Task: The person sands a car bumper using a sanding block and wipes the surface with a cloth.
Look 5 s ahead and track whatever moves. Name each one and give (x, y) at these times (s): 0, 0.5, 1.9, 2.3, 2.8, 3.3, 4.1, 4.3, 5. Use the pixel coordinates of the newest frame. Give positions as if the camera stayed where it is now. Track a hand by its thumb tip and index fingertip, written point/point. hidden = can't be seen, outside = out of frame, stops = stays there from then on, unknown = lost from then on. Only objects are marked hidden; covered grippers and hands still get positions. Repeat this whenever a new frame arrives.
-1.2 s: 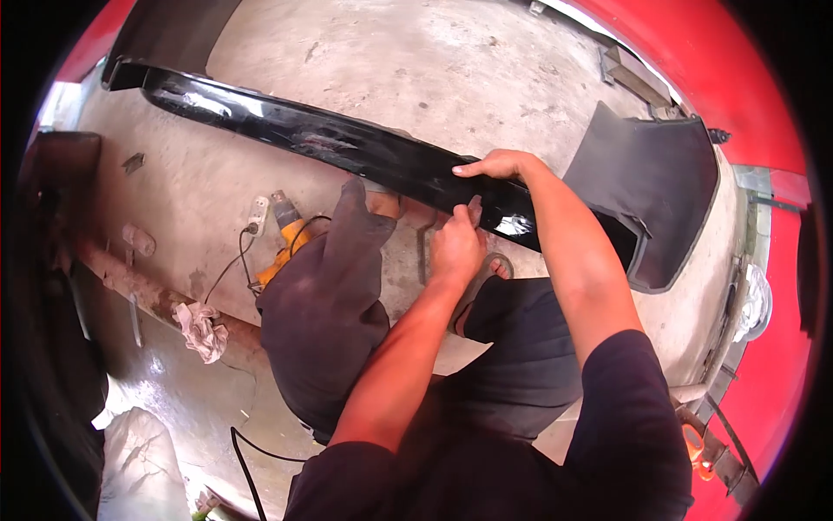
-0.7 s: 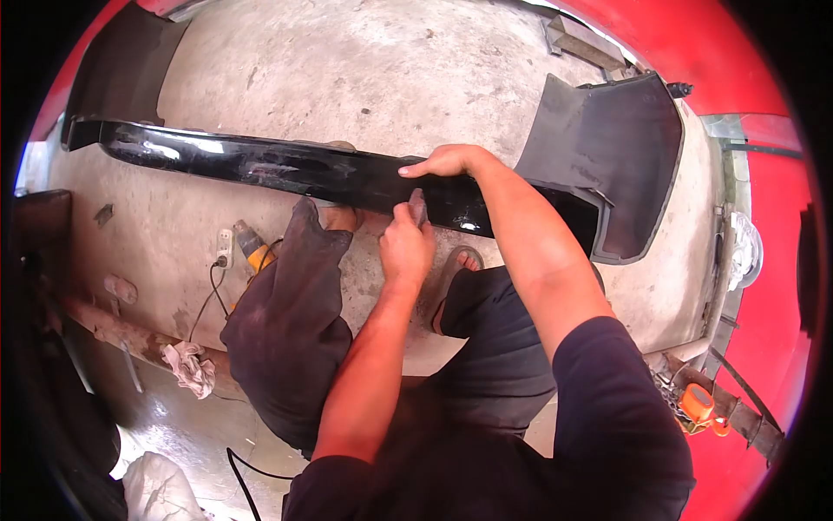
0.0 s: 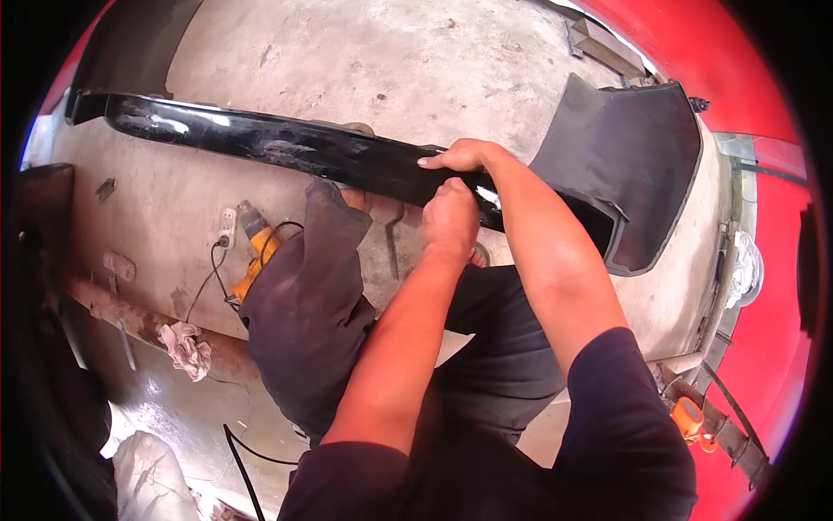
dark grey sanding block: (450, 192) (461, 187) (466, 195) (476, 196) (494, 224) (519, 264) (549, 251) (533, 239) (513, 282)
left hand: (459, 201)/(450, 194) (456, 195)/(451, 192) (470, 212)/(454, 200) (475, 215)/(465, 207) (440, 213)/(433, 209) (524, 302)/(515, 254) unknown
right hand: (421, 169)/(444, 165) (425, 169)/(451, 161) (436, 153)/(462, 158) (431, 149)/(460, 170) (495, 134)/(493, 131) (536, 219)/(502, 227) (576, 230)/(540, 219) (557, 217)/(526, 208) (528, 268)/(498, 245)

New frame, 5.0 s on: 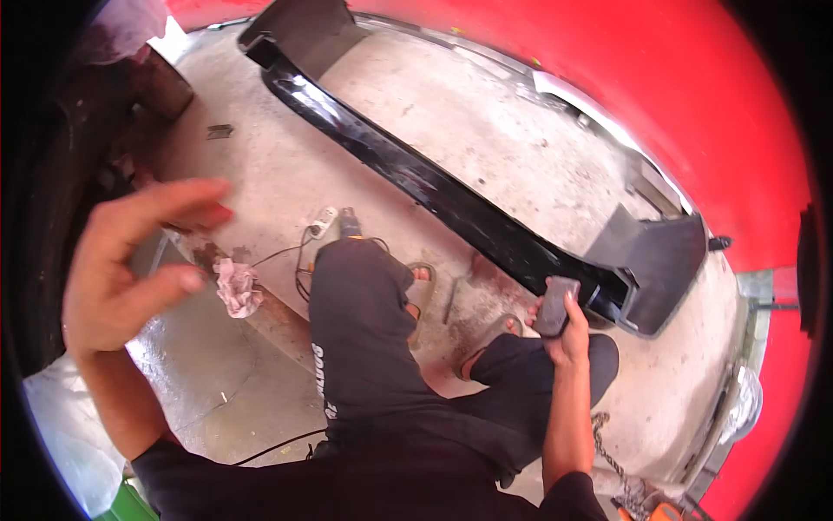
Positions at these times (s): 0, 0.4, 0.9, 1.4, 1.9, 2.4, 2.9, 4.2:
dark grey sanding block: (556, 306) (521, 309) (507, 275) (552, 294) (443, 139) (322, 23) (197, 76) (257, 41)
left hand: (212, 296)/(226, 194) (481, 344)/(499, 326) (500, 276)/(491, 272) (277, 380)/(280, 376) (363, 457)/(369, 459) (166, 361)/(173, 361) (39, 234)/(38, 238) unknown
right hand: (569, 293)/(550, 282) (526, 296)/(512, 287) (504, 285)/(495, 285) (538, 291)/(532, 288) (414, 147)/(437, 148) (312, 40)/(326, 40) (189, 89)/(203, 85) (244, 52)/(264, 50)

